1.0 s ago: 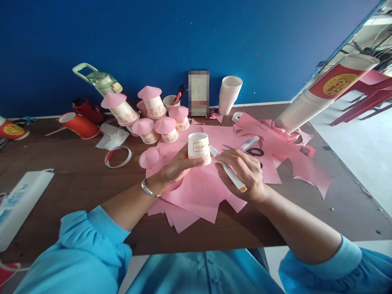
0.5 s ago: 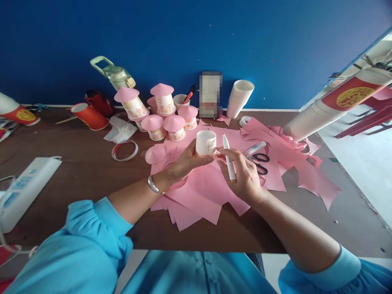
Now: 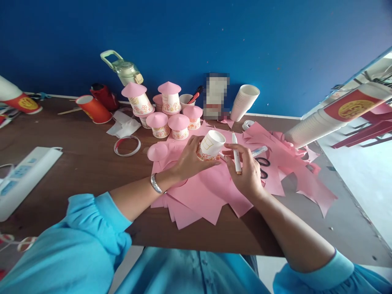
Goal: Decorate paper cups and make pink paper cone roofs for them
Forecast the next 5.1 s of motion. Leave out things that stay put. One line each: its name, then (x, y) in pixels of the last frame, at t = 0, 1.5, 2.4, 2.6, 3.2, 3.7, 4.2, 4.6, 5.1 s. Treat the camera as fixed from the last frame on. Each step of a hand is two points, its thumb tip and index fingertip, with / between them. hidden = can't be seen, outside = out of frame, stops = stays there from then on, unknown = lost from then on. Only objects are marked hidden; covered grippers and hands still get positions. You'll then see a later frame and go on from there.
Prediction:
small white patterned paper cup: (212, 145) (213, 157) (211, 150) (211, 150) (208, 148) (206, 145) (203, 142) (202, 142) (194, 149)
white marker with orange tip: (236, 152) (237, 155) (237, 152) (237, 153) (231, 153) (232, 153) (224, 151) stops
left hand: (223, 163)/(210, 144) (218, 162)/(217, 142) (213, 156)/(213, 146) (209, 154)/(215, 146) (206, 146)/(213, 143) (206, 146)/(210, 141) (208, 145)/(202, 135) (205, 145)/(200, 135) (193, 153)/(191, 135)
right hand: (227, 157)/(227, 148) (220, 170)/(229, 154) (223, 160)/(228, 148) (223, 160)/(228, 147) (219, 163)/(223, 148) (221, 160)/(223, 148) (229, 160)/(216, 148) stops

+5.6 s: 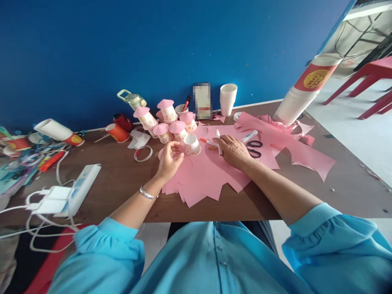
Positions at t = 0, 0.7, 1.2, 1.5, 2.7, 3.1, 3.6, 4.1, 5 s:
white marker with orange tip: (219, 143) (219, 144) (218, 146) (219, 146) (217, 141) (216, 144) (218, 141) (219, 145) (214, 154)
left hand: (183, 153)/(178, 145) (185, 155)/(181, 145) (185, 155)/(182, 148) (185, 155)/(182, 148) (191, 162)/(193, 162) (211, 162)/(210, 158) (208, 150)/(204, 150) (207, 152)/(203, 152) (206, 156)/(204, 159)
right hand: (222, 148)/(213, 141) (223, 148)/(213, 143) (223, 147)/(213, 143) (223, 146)/(214, 145) (213, 150)/(214, 154) (222, 147)/(224, 150) (224, 139)/(222, 141) (225, 141)/(222, 142) (219, 152)/(218, 156)

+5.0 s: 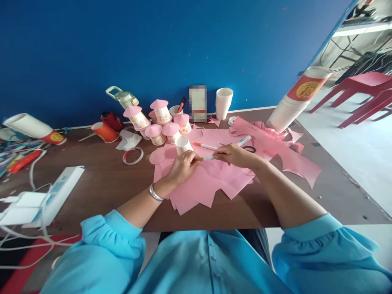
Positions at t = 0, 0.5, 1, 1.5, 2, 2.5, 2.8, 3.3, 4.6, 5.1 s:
small white patterned paper cup: (183, 145) (183, 144) (194, 154) (185, 159) stops
white marker with orange tip: (209, 158) (206, 145) stops
clear glue tube: (244, 141) (244, 141) (239, 145) (201, 145) (188, 138) (196, 130) (193, 133) (172, 142) (173, 150) (175, 150)
left hand: (200, 160)/(198, 164) (191, 148)/(180, 131) (203, 162)/(194, 139) (185, 139)/(187, 135) (189, 140)/(191, 140) (182, 137)/(182, 136) (189, 150)/(193, 148) (191, 149)/(190, 147) (197, 158)/(193, 151) (199, 158)/(194, 151)
right hand: (214, 157)/(212, 162) (222, 143)/(220, 146) (245, 143)/(238, 140) (206, 145)/(205, 143) (199, 142)/(199, 139) (211, 135)/(209, 137) (212, 135)/(213, 143) (201, 148)/(195, 146) (208, 143)/(211, 159) (206, 145)/(208, 160)

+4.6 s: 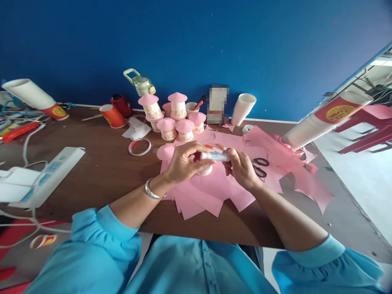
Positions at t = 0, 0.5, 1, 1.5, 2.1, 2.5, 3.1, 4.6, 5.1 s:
small white patterned paper cup: (205, 168) (205, 168) (205, 168) (206, 162) (211, 162) stops
clear glue tube: (214, 156) (214, 157) (214, 156) (237, 140) (232, 148) (229, 152) (229, 151) (232, 150) (230, 154)
left hand: (216, 163)/(211, 155) (217, 164)/(212, 155) (217, 163)/(214, 155) (212, 169)/(207, 130) (218, 175)/(216, 154) (220, 178)/(215, 159) (221, 179)/(216, 159) (221, 174)/(213, 155) (218, 173)/(214, 154)
right hand: (231, 149)/(227, 166) (228, 152)/(224, 166) (226, 147)/(216, 151) (245, 136)/(241, 140) (224, 150)/(226, 151) (217, 155)/(223, 155) (217, 153)/(228, 156) (220, 152)/(231, 154) (219, 156)/(228, 156)

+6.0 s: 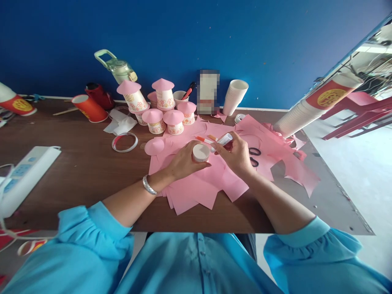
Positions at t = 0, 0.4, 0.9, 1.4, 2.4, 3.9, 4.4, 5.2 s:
left hand: (210, 164)/(204, 147) (208, 164)/(209, 147) (208, 165)/(207, 148) (209, 167)/(207, 149) (206, 163)/(207, 145) (203, 161)/(205, 146) (210, 165)/(201, 144) (207, 160)/(205, 144)
right hand: (209, 142)/(222, 146) (211, 142)/(222, 143) (212, 140)/(224, 143) (209, 142)/(222, 144) (214, 139)/(223, 142) (209, 144)/(219, 145) (210, 144)/(220, 145) (222, 133)/(223, 138)

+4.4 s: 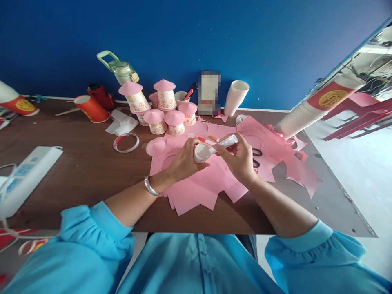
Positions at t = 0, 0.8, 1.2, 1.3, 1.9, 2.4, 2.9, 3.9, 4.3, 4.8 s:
left hand: (211, 165)/(202, 145) (208, 161)/(206, 145) (208, 162)/(202, 145) (208, 161)/(202, 145) (211, 162)/(204, 144) (210, 161)/(202, 143) (211, 161)/(204, 146) (205, 159)/(203, 142) stops
right hand: (211, 144)/(221, 146) (223, 134)/(224, 139) (219, 138)/(219, 142) (218, 138)/(219, 142) (218, 141)/(223, 140) (214, 143)/(223, 140) (210, 146)/(221, 143) stops

